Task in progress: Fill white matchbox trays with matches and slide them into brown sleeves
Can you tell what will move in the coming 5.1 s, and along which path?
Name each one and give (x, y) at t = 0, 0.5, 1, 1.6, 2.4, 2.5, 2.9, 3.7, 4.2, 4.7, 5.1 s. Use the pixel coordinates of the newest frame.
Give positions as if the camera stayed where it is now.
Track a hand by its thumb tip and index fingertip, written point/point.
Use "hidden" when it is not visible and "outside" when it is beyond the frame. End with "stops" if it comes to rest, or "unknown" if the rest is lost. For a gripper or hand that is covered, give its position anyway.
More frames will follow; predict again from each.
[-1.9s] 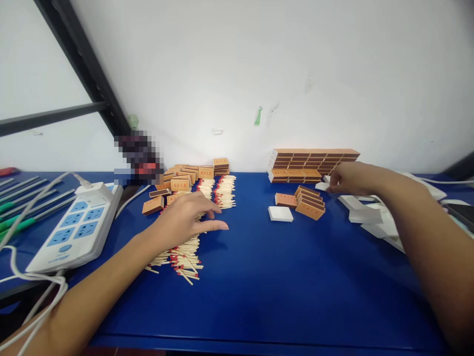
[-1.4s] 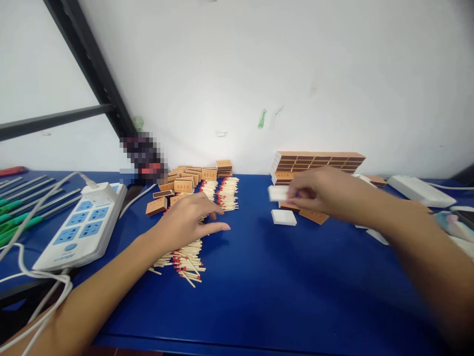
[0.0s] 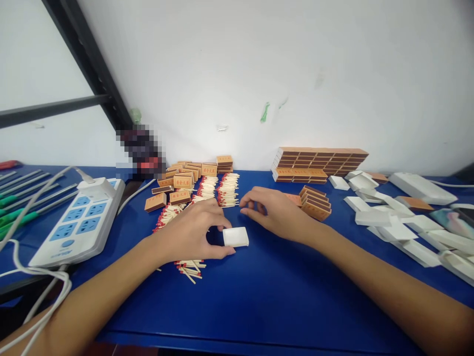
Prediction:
white matchbox tray: (236, 236) (231, 235) (229, 228) (231, 228) (231, 235) (232, 234) (230, 227) (232, 233) (231, 233) (229, 230) (229, 229)
left hand: (234, 252)/(230, 236) (230, 249)/(220, 233) (228, 243)/(218, 228) (230, 241)/(220, 224) (228, 247)/(219, 232) (227, 246)/(220, 231) (228, 237)/(218, 224) (227, 245)/(218, 231) (228, 244)/(218, 231) (227, 239)/(218, 227) (228, 239)/(217, 226)
right hand: (242, 211)/(242, 211) (237, 207)/(238, 209) (242, 205)/(244, 208) (238, 218)/(239, 221) (235, 216)/(236, 216) (234, 216)/(234, 214) (240, 208)/(243, 211) (235, 209)/(234, 211) (234, 209)/(229, 208) (240, 208)/(244, 210) (245, 212)/(247, 214)

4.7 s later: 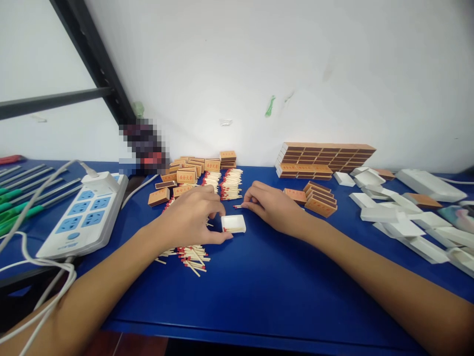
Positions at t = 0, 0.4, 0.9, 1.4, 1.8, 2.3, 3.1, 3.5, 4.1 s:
right hand: (244, 203)/(247, 205) (249, 207)/(251, 209) (244, 203)/(246, 206) (246, 206)/(249, 209) (244, 206)/(246, 212) (242, 202)/(240, 204) (237, 204)/(231, 202) (238, 203)/(239, 204) (240, 201)/(238, 201)

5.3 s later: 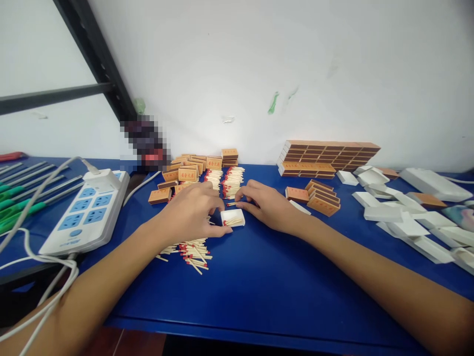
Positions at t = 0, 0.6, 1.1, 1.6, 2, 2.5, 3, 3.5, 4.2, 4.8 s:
right hand: (239, 203)/(238, 202) (240, 204)/(239, 205) (245, 199)/(247, 202) (248, 200)/(250, 202) (250, 198)/(253, 203) (246, 203)/(250, 207) (240, 200)/(237, 204) (238, 203)/(239, 206) (239, 202)/(239, 203) (242, 199)/(245, 202)

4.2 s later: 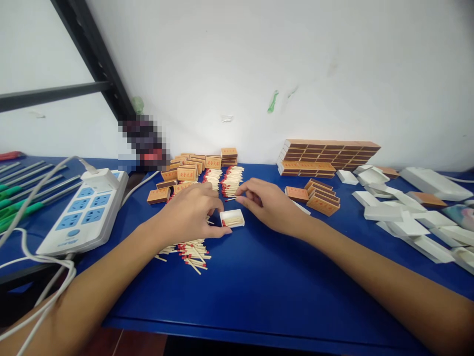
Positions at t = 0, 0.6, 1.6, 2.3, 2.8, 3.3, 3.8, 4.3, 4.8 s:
right hand: (239, 201)/(238, 203) (242, 199)/(244, 201) (237, 202)/(236, 203) (236, 208)/(237, 211) (241, 199)/(243, 202) (243, 200)/(247, 202) (243, 204)/(245, 205) (244, 204)/(248, 206) (247, 205)/(251, 206)

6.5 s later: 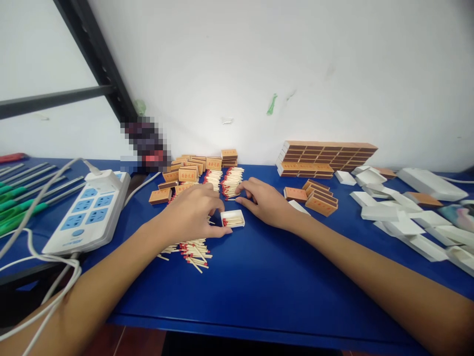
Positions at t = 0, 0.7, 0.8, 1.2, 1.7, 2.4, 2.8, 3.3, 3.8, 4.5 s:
right hand: (239, 199)/(238, 197) (241, 201)/(243, 204) (239, 208)/(241, 211) (240, 198)/(241, 201) (239, 199)/(236, 199) (243, 197)/(242, 199) (241, 204)/(239, 205) (239, 203)/(239, 205) (239, 201)/(241, 204) (238, 200)/(234, 200)

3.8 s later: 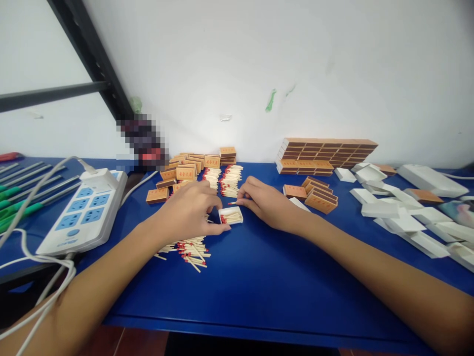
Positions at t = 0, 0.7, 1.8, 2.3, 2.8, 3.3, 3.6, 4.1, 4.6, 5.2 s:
red-tipped match: hidden hidden hidden (226, 197) (229, 201) (243, 200) (241, 201) (241, 201) stops
right hand: (238, 199)/(241, 202) (238, 198)/(233, 198) (237, 198)/(232, 196) (235, 201)/(233, 200) (236, 200)/(238, 202) (254, 197)/(254, 201) (254, 197)/(255, 202) (252, 196)/(252, 201) (251, 196)/(252, 201) (244, 201)/(247, 204)

